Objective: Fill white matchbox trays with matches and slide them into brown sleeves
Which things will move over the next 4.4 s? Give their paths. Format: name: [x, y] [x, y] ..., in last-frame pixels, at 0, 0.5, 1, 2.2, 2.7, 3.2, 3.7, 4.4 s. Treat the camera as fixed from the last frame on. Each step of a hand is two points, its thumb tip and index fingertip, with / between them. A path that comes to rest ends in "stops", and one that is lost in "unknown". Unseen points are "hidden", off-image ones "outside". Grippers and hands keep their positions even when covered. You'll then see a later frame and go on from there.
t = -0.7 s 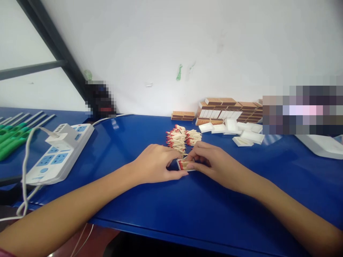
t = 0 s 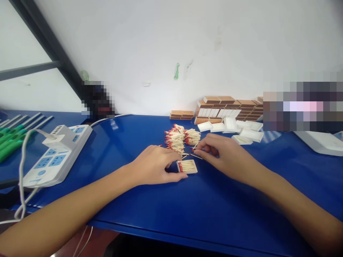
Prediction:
right hand: [195, 155]/[200, 157] [196, 158]/[199, 161] [201, 149]/[197, 146] [190, 164]/[192, 169] [192, 166]/[196, 171] [191, 166]/[194, 172] [194, 168]/[199, 173] [208, 147]/[207, 146]

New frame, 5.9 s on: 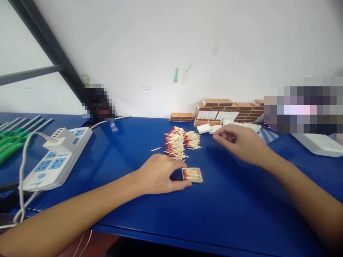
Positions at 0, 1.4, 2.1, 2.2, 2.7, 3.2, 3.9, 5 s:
white matchbox tray: [192, 175] [188, 171] [187, 169] [187, 169] [188, 171] [192, 172] [191, 168] [183, 145]
brown matchbox sleeve: [260, 101] [260, 101] [260, 101] [260, 101] [260, 101] [260, 101] [278, 99] [199, 133]
single red-tipped match: hidden [194, 153] [187, 166] hidden hidden hidden hidden hidden
left hand: [191, 182]/[185, 172] [185, 180]/[178, 170] [186, 178]/[177, 169] [186, 179]/[176, 170] [186, 180]/[175, 171] [189, 181]/[182, 171] [190, 179]/[182, 167] [181, 154]/[175, 142]
right hand: [216, 137]/[218, 139] [198, 151]/[201, 153] [193, 167]/[193, 169] [193, 166]/[193, 168] [194, 167]/[194, 172] [209, 141]/[212, 145] [270, 99]/[271, 105] [208, 133]/[199, 137]

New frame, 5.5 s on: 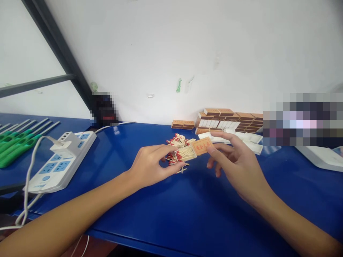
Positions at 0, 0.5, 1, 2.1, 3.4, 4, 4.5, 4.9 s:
brown matchbox sleeve: [202, 146] [203, 147] [204, 146] [204, 145] [190, 119] stops
left hand: [184, 164]/[179, 150] [183, 162]/[179, 148] [182, 157]/[179, 142] [183, 157]/[179, 143] [188, 123]/[185, 118] [186, 126]/[186, 120] [162, 140]/[162, 137] [161, 142]/[161, 139]
right hand: [208, 146]/[209, 136] [205, 150]/[203, 137] [208, 150]/[205, 138] [210, 148]/[205, 139] [214, 145]/[211, 146] [231, 137]/[232, 139] [281, 135]/[281, 121] unknown

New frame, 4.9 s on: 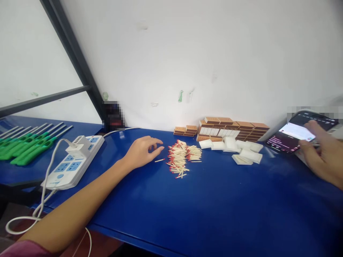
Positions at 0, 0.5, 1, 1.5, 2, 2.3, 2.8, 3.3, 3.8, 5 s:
white matchbox tray: [206, 144] [206, 144] [206, 144] [206, 144] [209, 144] [183, 178] [187, 186] [187, 184] stops
left hand: [162, 148]/[163, 145] [165, 153]/[166, 149] [166, 154]/[167, 150] [174, 162]/[177, 158] [176, 162]/[178, 156] [185, 188]/[185, 169] [181, 195]/[180, 183] [181, 193]/[181, 180] [181, 189]/[181, 176] [181, 190]/[182, 177]

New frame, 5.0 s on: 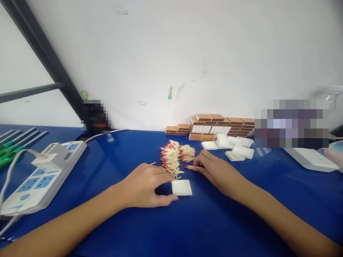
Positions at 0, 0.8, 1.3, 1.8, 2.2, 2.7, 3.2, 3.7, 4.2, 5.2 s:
white matchbox tray: [182, 188] [182, 184] [183, 180] [183, 180] [183, 183] [184, 192] [184, 193] [184, 191] [182, 179] [186, 183]
small bunch of matches: [190, 168] [190, 169] [182, 178] [182, 184] [182, 187] [183, 195] [183, 195] [183, 195] [182, 183] [187, 187]
small bunch of matches: hidden hidden hidden hidden hidden hidden [190, 160] [189, 165] [191, 167] [184, 182]
left hand: [176, 197]/[176, 182] [176, 194]/[176, 179] [177, 189]/[177, 177] [178, 189]/[178, 177] [178, 192]/[178, 181] [178, 203]/[177, 189] [178, 203]/[175, 190] [179, 199]/[178, 185] [178, 186]/[176, 173] [180, 191]/[180, 179]
right hand: [194, 166]/[197, 169] [195, 167]/[196, 169] [187, 175]/[189, 177] [185, 180]/[189, 181] [188, 183]/[188, 186] [197, 162]/[194, 158] [193, 161]/[194, 162] [193, 163]/[196, 166] [196, 165]/[199, 168] [192, 178]/[192, 183]

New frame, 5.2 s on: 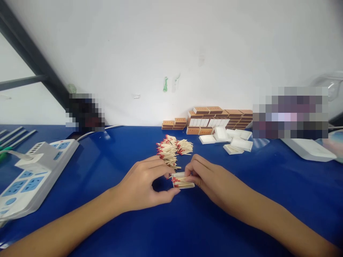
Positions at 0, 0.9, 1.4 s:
small bunch of matches: [181, 179] [182, 185] [182, 187]
left hand: [178, 189]/[177, 177] [180, 194]/[180, 182] [180, 199]/[176, 187]
right hand: [189, 175]/[189, 180] [186, 184]/[185, 189] [187, 186]/[187, 192]

